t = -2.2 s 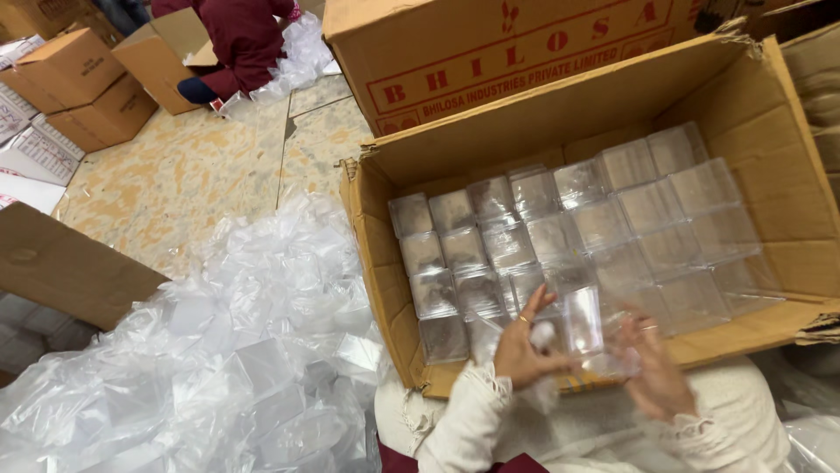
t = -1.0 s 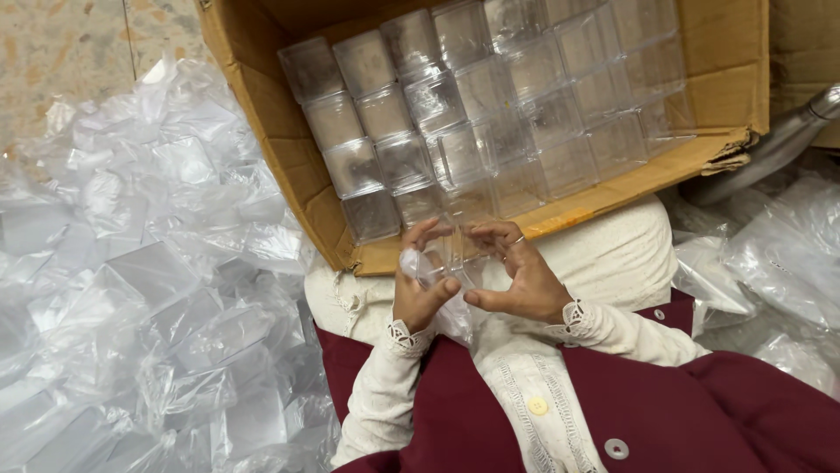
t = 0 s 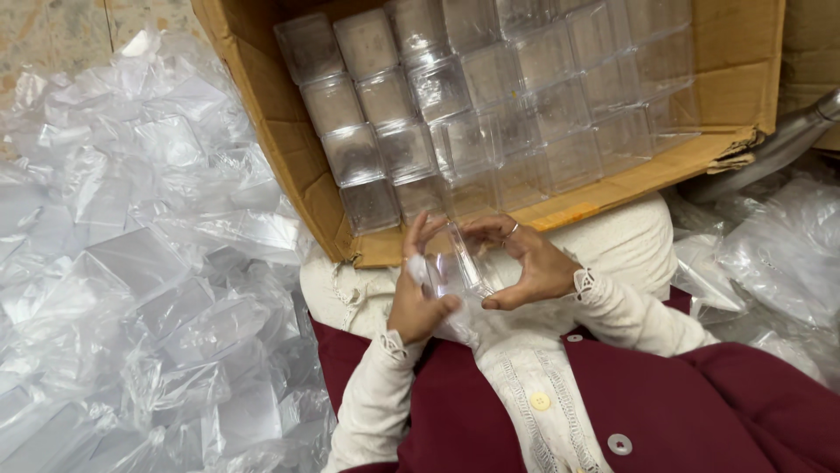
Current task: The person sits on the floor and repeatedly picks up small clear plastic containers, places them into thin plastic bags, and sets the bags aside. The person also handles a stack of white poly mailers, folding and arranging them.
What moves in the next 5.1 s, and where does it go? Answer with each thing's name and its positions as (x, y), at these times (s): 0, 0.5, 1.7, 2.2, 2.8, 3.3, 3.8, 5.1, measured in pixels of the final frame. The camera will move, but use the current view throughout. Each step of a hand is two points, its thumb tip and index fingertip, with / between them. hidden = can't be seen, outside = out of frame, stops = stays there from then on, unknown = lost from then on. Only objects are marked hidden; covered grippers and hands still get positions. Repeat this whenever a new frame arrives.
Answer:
clear plastic container: (458, 260) (445, 262) (449, 267) (446, 263) (438, 252) (446, 253) (446, 263) (433, 252)
thin translucent plastic bag: (453, 310) (416, 291) (435, 298) (443, 313) (435, 295) (440, 304) (440, 313) (446, 298)
left hand: (465, 290)/(436, 220) (475, 309)/(429, 224) (428, 252)/(432, 227) (479, 301)/(426, 219) (448, 263)/(419, 216) (462, 277)/(428, 218) (473, 296)/(431, 217) (446, 266)/(420, 227)
right hand: (485, 310)/(462, 232) (477, 312)/(477, 231) (481, 322)/(451, 222) (480, 303)/(460, 238) (468, 286)/(446, 235) (478, 297)/(453, 231) (476, 307)/(459, 232) (473, 309)/(454, 242)

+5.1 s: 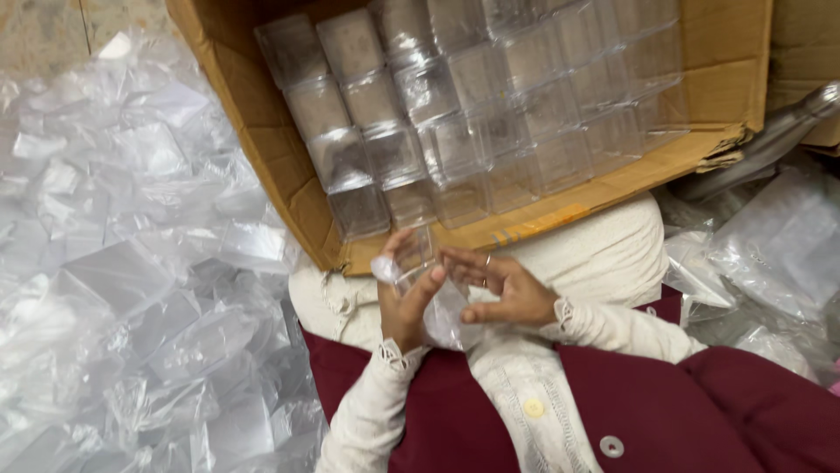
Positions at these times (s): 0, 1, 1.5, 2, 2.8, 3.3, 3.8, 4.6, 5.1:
clear plastic container: (424, 260) (432, 257) (438, 264) (428, 252) (469, 208) (468, 199) stops
thin translucent plastic bag: (438, 306) (431, 310) (430, 315) (429, 296) (422, 251) (445, 262) (456, 261) (448, 165) (422, 205)
left hand: (437, 274)/(410, 233) (463, 290)/(416, 219) (450, 302)/(425, 235) (412, 261)/(399, 231) (361, 209)/(399, 194) (436, 237)/(433, 215) (443, 229)/(443, 229) (436, 126)/(430, 124) (409, 181)/(414, 176)
right hand: (466, 316)/(445, 248) (465, 300)/(448, 230) (469, 311)/(456, 240) (445, 285)/(432, 238) (482, 230)/(461, 205) (473, 223)/(463, 217) (484, 224)/(477, 221) (481, 100)/(485, 113) (464, 144)/(450, 148)

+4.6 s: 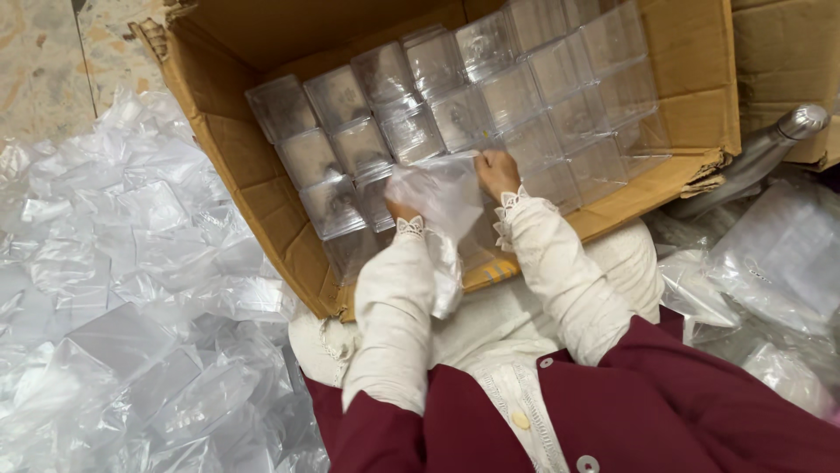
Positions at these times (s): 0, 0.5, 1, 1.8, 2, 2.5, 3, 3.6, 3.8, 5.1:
thin translucent plastic bag: (440, 204) (416, 247) (237, 321) (408, 292) (438, 294) (439, 296) (439, 295) (448, 310) (448, 312) (460, 330)
left hand: (426, 167)/(420, 165) (402, 224)/(407, 218) (233, 332)/(223, 329) (336, 272)/(359, 250) (402, 266)/(399, 246) (389, 298)/(401, 250) (418, 295)/(399, 241) (427, 274)/(420, 268) (432, 271)/(430, 270) (443, 295)/(444, 302)
right hand: (466, 141)/(472, 152) (452, 189)/(438, 192) (398, 261)/(393, 263) (437, 262)/(428, 251) (449, 248)/(444, 240) (443, 299)/(438, 279) (481, 247)/(476, 205) (456, 262)/(449, 256) (465, 268)/(460, 267) (470, 288)/(466, 288)

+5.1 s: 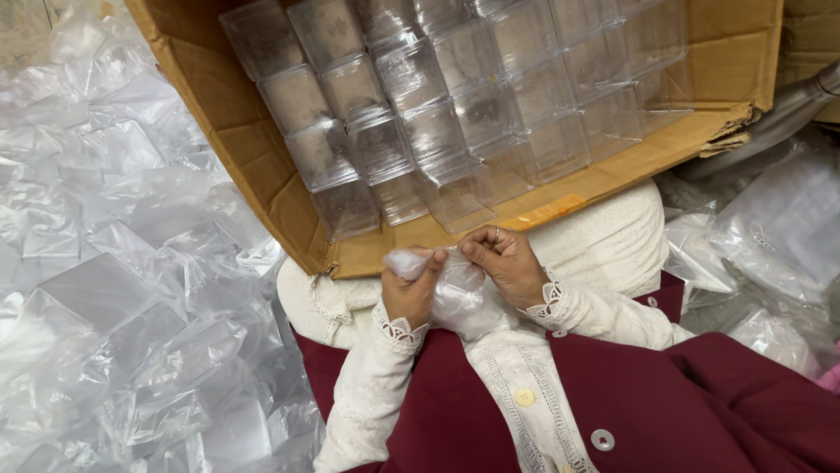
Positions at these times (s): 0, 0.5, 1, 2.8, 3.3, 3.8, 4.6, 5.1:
thin translucent plastic bag: (455, 289) (457, 289) (462, 287) (460, 284) (369, 259) (225, 218) (289, 124) (278, 119)
row of clear plastic containers: (442, 12) (442, 12) (442, 12) (442, 12) (442, 12) (442, 12) outside outside
left hand: (439, 253)/(440, 260) (444, 252)/(438, 256) (447, 254)/(451, 258) (402, 240)/(415, 242) (54, 319)/(42, 342) (203, 106)/(174, 110) (306, 42)/(242, 48) (280, 24)/(235, 29)
right hand: (467, 247)/(463, 246) (467, 250)/(463, 246) (469, 248)/(473, 251) (443, 202)/(434, 206) (440, 177)/(442, 177) (537, 26)/(545, 7) outside outside

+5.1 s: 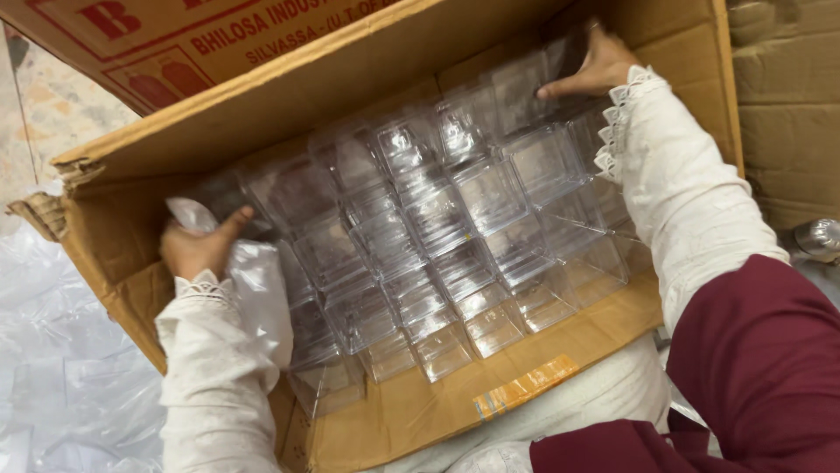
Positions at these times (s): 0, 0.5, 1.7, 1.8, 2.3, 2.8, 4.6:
thin translucent plastic bag: (252, 286) (256, 401) outside outside outside (286, 327) outside
row of clear plastic containers: (404, 151) (456, 226) (498, 334) (500, 333) (499, 341) stops
row of clear plastic containers: hidden hidden (407, 158) (407, 158) (407, 158) (399, 149) (490, 322)
left hand: (251, 199)/(207, 204) (243, 322)/(192, 325) (335, 394)/(279, 383) (327, 402)/(289, 387) (306, 460)/(301, 446) (245, 221)/(230, 225) (261, 413)/(214, 413)
right hand: (525, 101)/(586, 2) (670, 177)/(702, 124) (496, 331)/(498, 280) (431, 358)/(421, 316) (370, 333)/(354, 302) (455, 98)/(497, 48) unknown

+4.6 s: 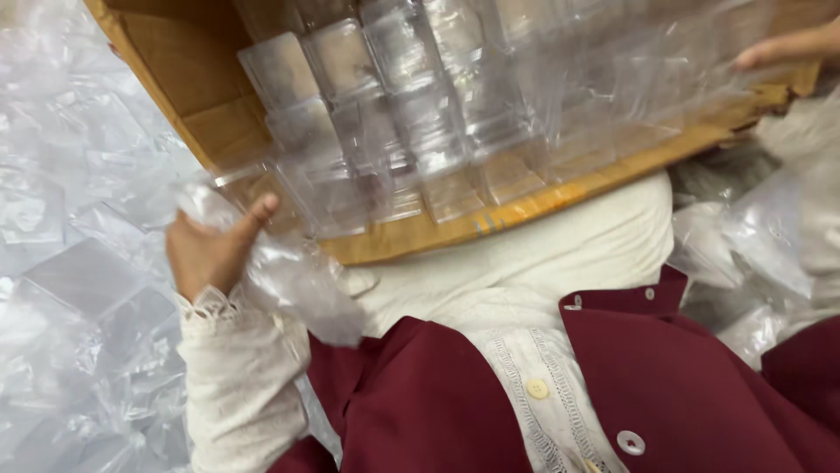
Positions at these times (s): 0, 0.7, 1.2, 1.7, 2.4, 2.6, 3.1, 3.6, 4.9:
thin translucent plastic bag: (286, 273) (332, 286) (338, 288) (331, 292) (339, 285) (355, 263) (357, 342) (379, 291) (395, 367)
row of clear plastic containers: (505, 125) (509, 165) (516, 188) (521, 178) (535, 193) stops
clear plastic container: hidden (430, 116) (430, 116) (430, 116) (424, 115) (423, 103) (385, 257) (398, 219) (425, 309)
left hand: (271, 198)/(227, 198) (326, 215)/(263, 223) (329, 216)/(276, 229) (323, 223)/(260, 222) (330, 214)/(262, 199) (346, 204)/(289, 194) (412, 333)/(350, 245) (365, 269)/(328, 220) (438, 367)/(396, 274)

